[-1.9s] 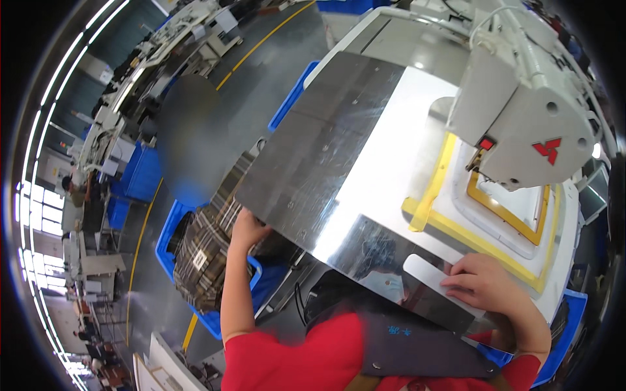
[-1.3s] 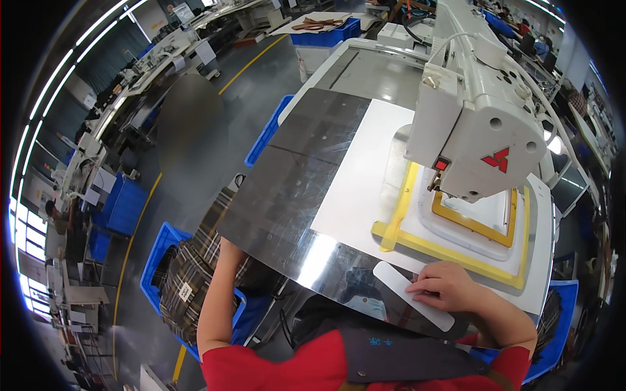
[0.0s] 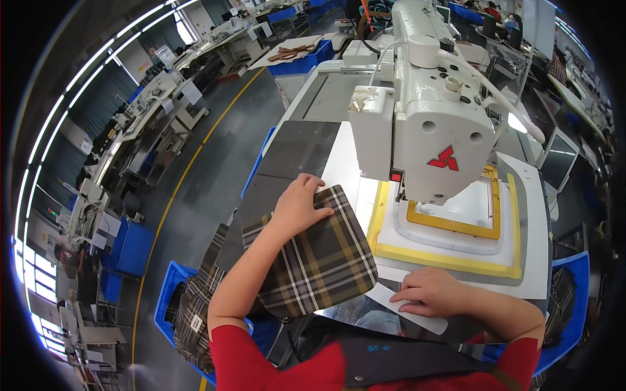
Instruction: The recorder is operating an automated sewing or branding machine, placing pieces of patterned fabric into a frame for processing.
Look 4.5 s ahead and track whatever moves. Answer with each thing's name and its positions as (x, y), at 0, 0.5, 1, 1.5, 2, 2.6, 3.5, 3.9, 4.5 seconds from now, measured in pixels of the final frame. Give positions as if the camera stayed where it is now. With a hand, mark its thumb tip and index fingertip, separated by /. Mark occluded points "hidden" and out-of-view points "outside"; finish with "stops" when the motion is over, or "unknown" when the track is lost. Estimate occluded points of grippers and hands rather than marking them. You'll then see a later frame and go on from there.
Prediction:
plaid fabric panel: (311, 254) (325, 238) (334, 237) (332, 243) (335, 244) (334, 248) (321, 245) (328, 238) (358, 227)
plaid fabric panel: (311, 252) (325, 236) (332, 236) (331, 243) (338, 241) (265, 244) (229, 265) hidden hidden
left hand: (331, 210)/(323, 194) (353, 184)/(344, 185) (368, 184)/(361, 166) (345, 192)/(339, 186) (359, 188)/(359, 182) (242, 192)/(243, 189) (205, 219)/(195, 211) (338, 197)/(333, 175) (366, 172)/(364, 157)
right hand: (402, 310)/(395, 302) (386, 241)/(371, 232) (389, 253)/(384, 247) (382, 243)/(378, 213) (385, 217)/(399, 222) (387, 245)/(392, 231) (388, 278)/(367, 271) (383, 275)/(365, 263) (406, 260)/(391, 243)

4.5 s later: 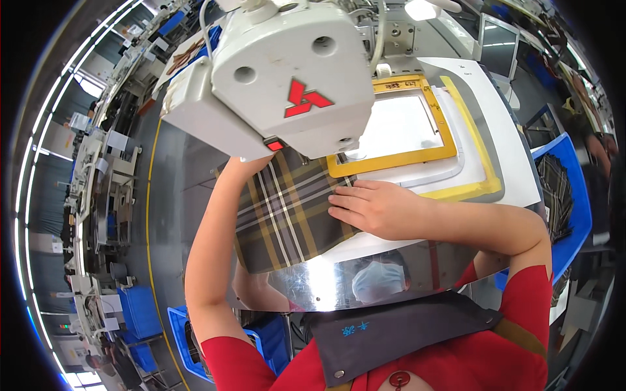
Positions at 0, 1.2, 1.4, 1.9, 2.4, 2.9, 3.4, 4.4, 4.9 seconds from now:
plaid fabric panel: (293, 205) (387, 152) (384, 140) (390, 137) stops
plaid pocket piece with white label: hidden hidden hidden hidden hidden hidden (559, 206) (539, 135) (442, 104)
left hand: (283, 142)/(275, 126) (301, 129)/(301, 118) (297, 126)/(298, 117) (328, 216)/(333, 199) (358, 236)/(361, 196) (353, 237)/(356, 201) (334, 223)/(341, 195) (363, 248)/(375, 231) (281, 165)/(278, 161)
right hand: (360, 218)/(335, 207) (427, 94)/(426, 90) (424, 83)/(425, 78) (457, 177)/(457, 168) (437, 202)/(438, 184) (432, 206)/(436, 188) (500, 157)/(499, 148) (559, 134)/(552, 123) (464, 78)/(445, 80)

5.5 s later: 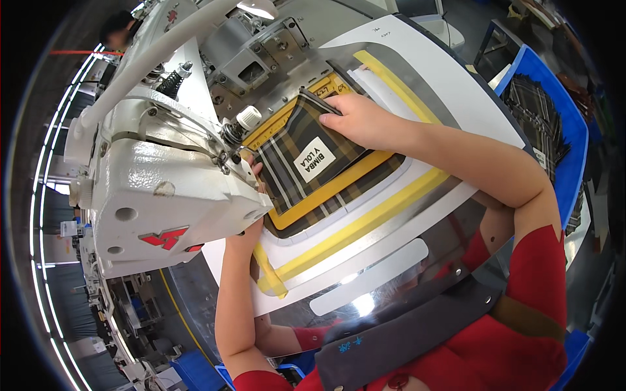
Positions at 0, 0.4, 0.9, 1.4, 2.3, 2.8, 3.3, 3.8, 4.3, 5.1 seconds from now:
plaid pocket piece with white label: (308, 152) (312, 148) (329, 136) (324, 136) (329, 129) (329, 136) (318, 183) (322, 194) (326, 174) (321, 177)
left hand: (258, 191)/(245, 159) (270, 185)/(267, 166) (272, 193)/(266, 168) (266, 185)/(264, 162) (266, 170)/(264, 145) (268, 186)/(270, 163) (259, 191)/(258, 178) (255, 189)/(245, 180) (299, 224)/(292, 195) unknown
right hand: (320, 119)/(319, 122) (319, 192)/(301, 183) (313, 219)/(295, 209) (316, 213)/(298, 205) (319, 200)/(305, 194) (324, 210)/(306, 203) (296, 185)/(280, 163) (300, 191)/(278, 169) (366, 144)/(348, 119) (367, 144)/(352, 121)

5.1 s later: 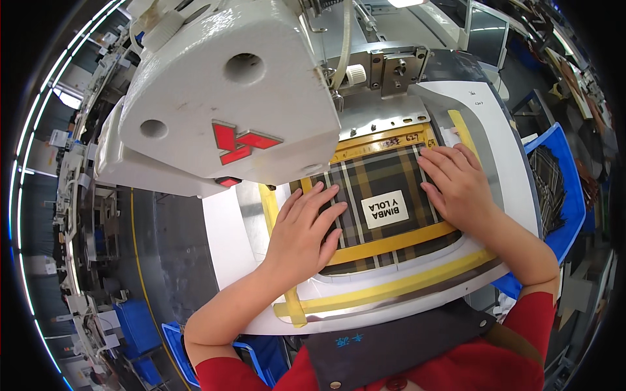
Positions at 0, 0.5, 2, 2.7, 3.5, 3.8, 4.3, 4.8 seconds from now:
plaid pocket piece with white label: (377, 195) (379, 203) (394, 190) (387, 193) (394, 194) (387, 194) (377, 194) (382, 191)
right hand: (427, 184)/(424, 159) (422, 193)/(418, 167) (402, 201)/(397, 173) (426, 234)/(418, 218) (431, 208)/(427, 198) (424, 229)/(421, 214) (421, 232)/(416, 218) (425, 228)/(420, 219)

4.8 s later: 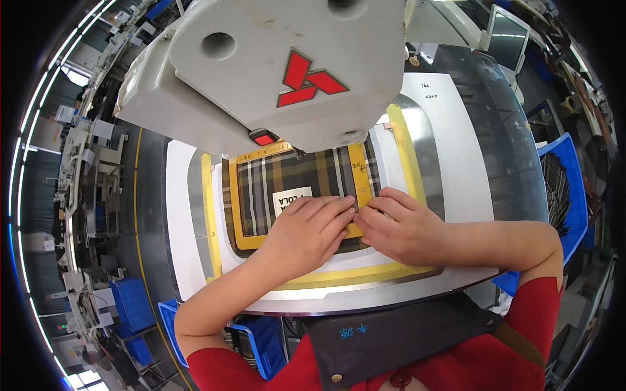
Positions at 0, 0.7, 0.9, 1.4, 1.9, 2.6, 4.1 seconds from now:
plaid fabric panel: (245, 251) (245, 251) (245, 251) (245, 251) (245, 251) (245, 251) (320, 139)
plaid pocket piece with white label: (291, 189) (290, 165) (285, 159) (260, 159) (288, 155) (288, 155) (346, 115)
left hand: (338, 233)/(352, 211) (333, 211)/(342, 188) (333, 199)/(341, 174) (335, 178)/(330, 147) (353, 232)/(351, 180) (334, 264)/(357, 249) (306, 217)/(308, 191)
right hand: (373, 234)/(368, 224) (370, 208)/(357, 192) (370, 192)/(357, 176) (371, 161)/(361, 148) (373, 169)/(363, 156) (384, 154)/(376, 132) (441, 232)/(452, 216)

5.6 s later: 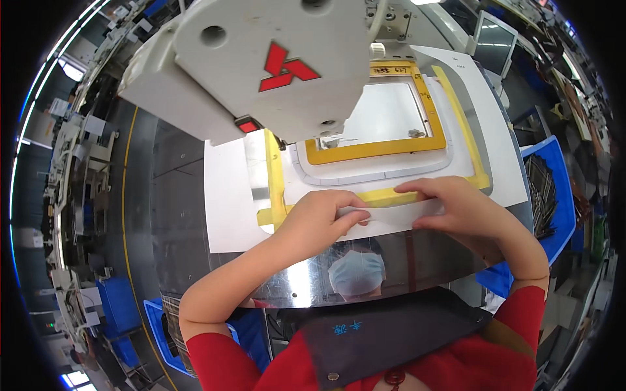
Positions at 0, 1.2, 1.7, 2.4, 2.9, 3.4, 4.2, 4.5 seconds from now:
white rounded strip: hidden (377, 245) (377, 245) (377, 245) (377, 245) (382, 246) (387, 227) (387, 227)
thin white backing sheet: (386, 213) (360, 207) (372, 139) (375, 120) (376, 120) (374, 115) (369, 139) (369, 139)
left hand: (368, 217)/(365, 216) (347, 218)/(325, 217) (351, 201)/(349, 165) (347, 202)/(341, 156) (341, 198)/(337, 156) (371, 267)/(388, 241) (174, 296)/(171, 291) (207, 282)/(198, 277)
right hand: (417, 224)/(399, 187) (363, 197)/(363, 194) (338, 145)/(352, 141) (395, 138)/(415, 136) (403, 133)/(423, 121) (394, 134)/(402, 130) (383, 98)/(382, 83) (381, 162)/(380, 157)

